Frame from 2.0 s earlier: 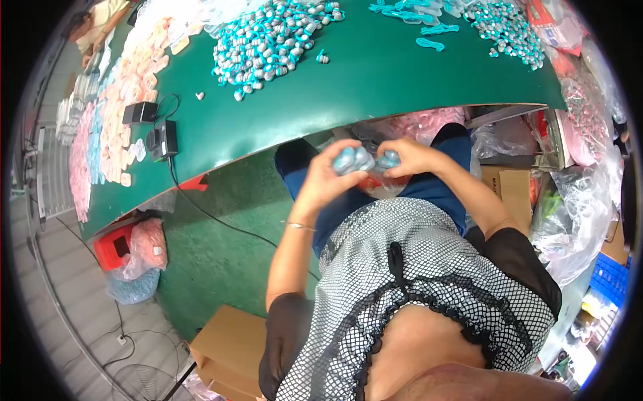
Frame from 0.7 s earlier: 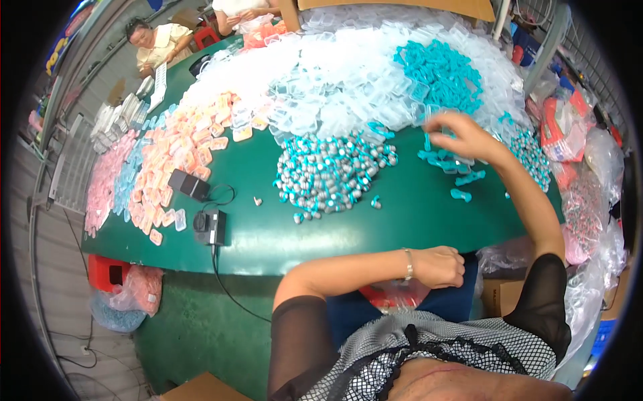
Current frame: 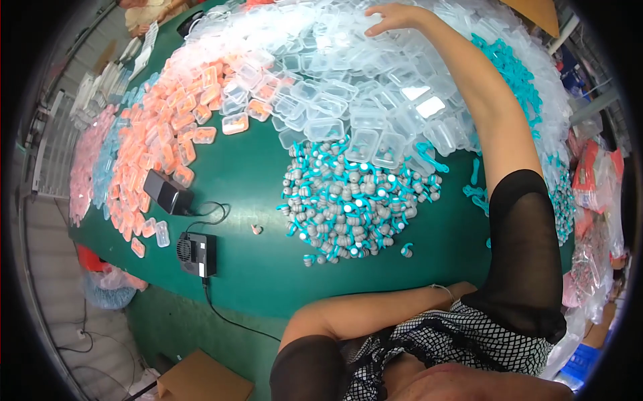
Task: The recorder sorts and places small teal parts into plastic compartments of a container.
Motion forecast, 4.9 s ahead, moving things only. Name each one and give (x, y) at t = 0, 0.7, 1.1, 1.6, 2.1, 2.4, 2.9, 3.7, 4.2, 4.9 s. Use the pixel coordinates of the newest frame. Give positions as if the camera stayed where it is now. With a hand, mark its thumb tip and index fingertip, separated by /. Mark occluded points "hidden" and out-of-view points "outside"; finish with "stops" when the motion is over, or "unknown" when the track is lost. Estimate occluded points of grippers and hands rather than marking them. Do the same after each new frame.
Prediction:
clear hinged plastic case: hidden hidden hidden (427, 245) (429, 247) (434, 272) (417, 279) (406, 279) (386, 289) (365, 298)
clear hinged plastic case: hidden hidden hidden hidden (476, 275) (464, 278) (465, 286) (439, 285) (421, 293) (404, 293)
clear hinged plastic case: hidden hidden hidden hidden hidden hidden hidden (482, 251) (447, 288) (433, 290)
left hand: (477, 299)/(479, 300) (477, 312)/(476, 310) (476, 302)/(478, 302) (459, 301)/(464, 299) (413, 267)/(421, 259) (426, 287)/(434, 279) (407, 294)/(407, 292) (430, 292)/(431, 285) (416, 301)/(422, 290) (422, 300)/(432, 287)
right hand: (369, 33)/(368, 15) (404, 112)/(396, 80) (421, 123)/(413, 98) (462, 121)/(460, 107) (481, 261)/(489, 245) (473, 269)/(477, 256) (468, 282)/(471, 281) (478, 254)/(481, 251) (453, 289)/(454, 285) (485, 269)/(499, 256)

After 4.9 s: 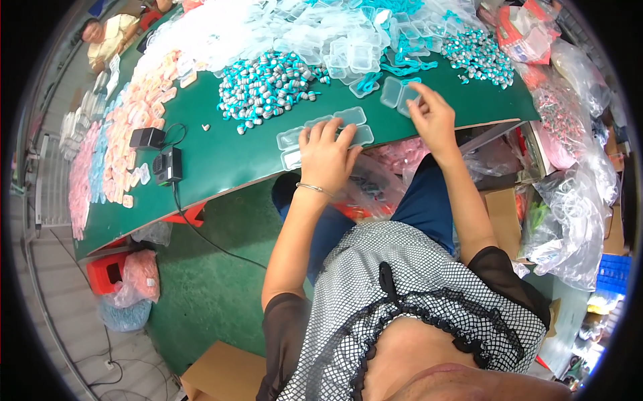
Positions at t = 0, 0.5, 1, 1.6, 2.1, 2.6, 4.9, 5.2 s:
clear hinged plastic case: (292, 148) (280, 153) (253, 165) (237, 171) stops
clear hinged plastic case: (321, 130) (305, 137) (277, 149) (261, 151) stops
clear hinged plastic case: (354, 125) (341, 129) (306, 135) (288, 139) stops
clear hinged plastic case: (400, 96) (372, 113) (339, 123) (321, 129) (316, 124) (316, 125) (324, 129) (324, 129)
clear hinged plastic case: hidden hidden (375, 98) (349, 122) (353, 117) (353, 119) stops
clear hinged plastic case: hidden hidden hidden (379, 107) (385, 118) stops
clear hinged plastic case: hidden hidden hidden hidden (401, 85) (403, 101) (445, 118) (445, 118)
small cluster of teal plastic parts: (368, 81) (368, 81) (383, 95) (351, 126) (364, 119) (363, 128) hidden (357, 129)
left hand: (356, 147)/(354, 126) (354, 148)/(349, 124) (335, 148)/(330, 134) (315, 154)/(312, 136) (362, 143)/(364, 121) (363, 144)/(363, 122) (405, 95)/(409, 86) (325, 99)/(311, 84)
right hand: (409, 103)/(412, 85) (383, 95)/(381, 90) (390, 109)/(391, 105) (370, 139)/(362, 131) (397, 125)/(395, 114) (406, 108)/(402, 98) (458, 117)/(456, 110) (459, 107)/(453, 99)

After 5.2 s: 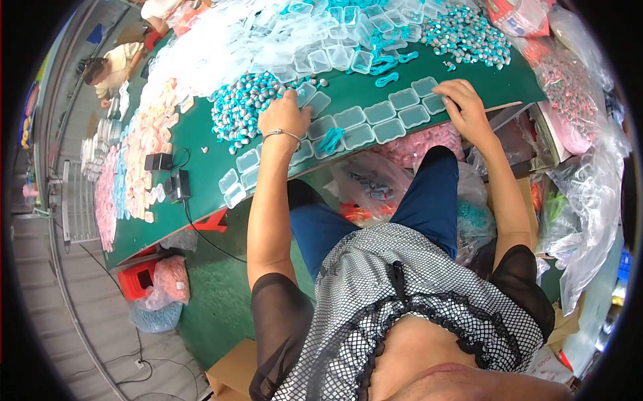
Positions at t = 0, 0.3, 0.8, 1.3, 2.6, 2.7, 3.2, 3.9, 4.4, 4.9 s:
clear hinged plastic case: (311, 98) (312, 99) (317, 86) (451, 74) (428, 100) stops
clear hinged plastic case: hidden hidden hidden hidden (391, 59) (398, 62) (455, 83) (459, 92) (476, 89) (477, 86)
left hand: (307, 110)/(293, 97) (306, 110)/(297, 96) (314, 91)/(302, 76) (407, 89)/(407, 70) (383, 76)/(387, 76) (392, 79)/(398, 77) (430, 95)/(444, 95) (465, 103)/(463, 86) (466, 103)/(466, 91) (420, 109)/(416, 98)
right hand: (444, 99)/(436, 91) (332, 106)/(334, 95) (330, 93)/(322, 82) (462, 88)/(462, 79) (412, 74)/(404, 60) (421, 77)/(412, 64) (476, 89)/(471, 63) (458, 91)/(456, 74) (482, 111)/(484, 101) (493, 105)/(489, 96)

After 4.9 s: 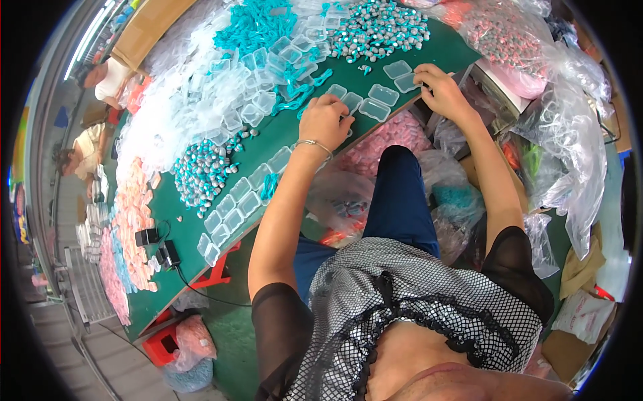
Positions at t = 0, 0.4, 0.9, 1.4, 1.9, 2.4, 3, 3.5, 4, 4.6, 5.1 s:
clear hinged plastic case: (208, 250) (208, 250) (208, 250) (208, 250) (208, 250) (211, 239) (207, 236) (204, 241) stops
clear hinged plastic case: (345, 98) (347, 102) (351, 110) (319, 127) stops
bunch of teal plastic parts: hidden hidden hidden hidden hidden (316, 93) (301, 101) (278, 98) (242, 147) (244, 182) (254, 174)
left hand: (351, 122)/(344, 113) (357, 130)/(347, 120) (356, 137)/(352, 128) (319, 155)/(314, 144) (278, 175)/(272, 167) (231, 247)/(217, 230) (228, 248)/(220, 240) (237, 181)/(212, 165) (232, 145)/(231, 136) (243, 176)/(240, 164) (253, 167)/(251, 154)
right hand: (425, 88)/(418, 80) (390, 119)/(388, 109) (401, 97)/(397, 87) (410, 99)/(406, 90) (331, 94)/(308, 82) (331, 91)/(318, 84) (318, 94)/(302, 93) (285, 92)/(275, 88) (249, 43)/(250, 31) (263, 47)/(262, 39) (251, 20)/(246, 10)

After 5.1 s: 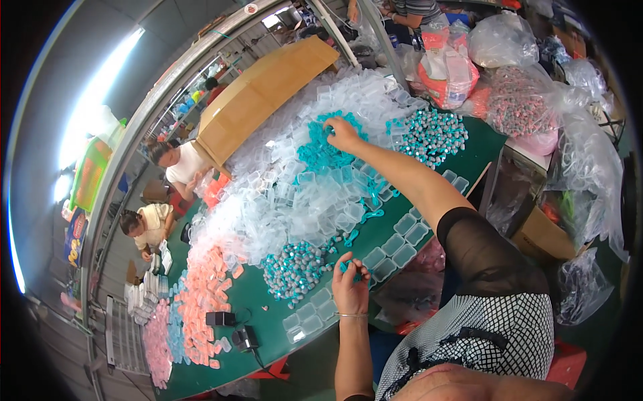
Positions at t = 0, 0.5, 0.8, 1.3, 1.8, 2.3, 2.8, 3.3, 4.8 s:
bunch of teal plastic parts: (351, 271) (353, 245) (342, 211) (355, 225) (379, 210) (402, 211) (418, 209) (428, 208) (415, 217)
teal plastic part: hidden hidden hidden hidden (395, 187) (457, 185) (453, 189) hidden hidden
left hand: (351, 264)/(347, 254) (352, 238)/(346, 229) (324, 214)/(329, 207) (339, 214)/(341, 212) (364, 200)/(366, 199) (392, 196)/(389, 193) (410, 193)/(406, 190) (425, 192)/(421, 188) (406, 198)/(408, 195)
right hand: (330, 138)/(324, 128) (337, 135)/(333, 126) (344, 205)/(336, 198) (360, 220)/(349, 214) (396, 195)/(389, 187) (463, 185)/(457, 180) (459, 186)/(455, 182) (434, 185)/(429, 178) (437, 197)/(434, 193)

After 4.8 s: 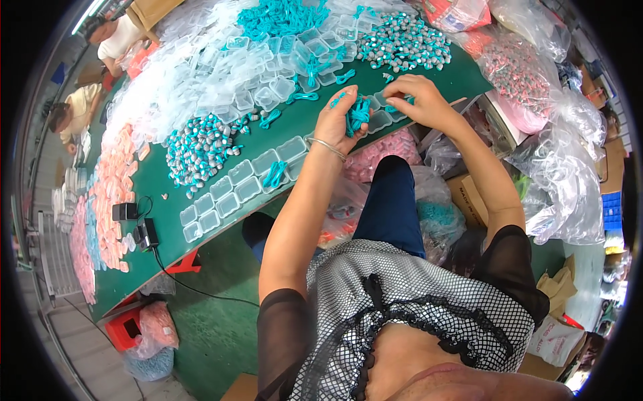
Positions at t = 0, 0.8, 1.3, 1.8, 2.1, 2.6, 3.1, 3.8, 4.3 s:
bunch of teal plastic parts: (357, 114) (351, 113) (335, 117) (327, 123) (316, 119) (304, 121) (298, 125) (277, 128) (265, 143)
teal plastic part: hidden (352, 90) (370, 121) hidden hidden hidden hidden (371, 119) (371, 119)
teal plastic part: hidden hidden hidden hidden (333, 112) (351, 128) (345, 131) (333, 137) hidden
teal plastic part: hidden hidden hidden hidden hidden hidden hidden (286, 102) (328, 150)
left hand: (352, 89)/(356, 87) (353, 91)/(353, 91) (329, 94)/(333, 90) (317, 96)/(328, 95) (300, 95)/(315, 94) (288, 99)/(301, 95) (276, 107)/(292, 101) (250, 120)/(265, 108) (249, 133)/(252, 116)
right hand: (391, 102)/(389, 95) (362, 92)/(357, 87) (383, 118)/(379, 113) (342, 119)/(331, 108) (345, 111)/(338, 102) (359, 129)/(357, 121) (305, 126)/(302, 115) (287, 101)/(283, 97) (336, 151)/(333, 144)

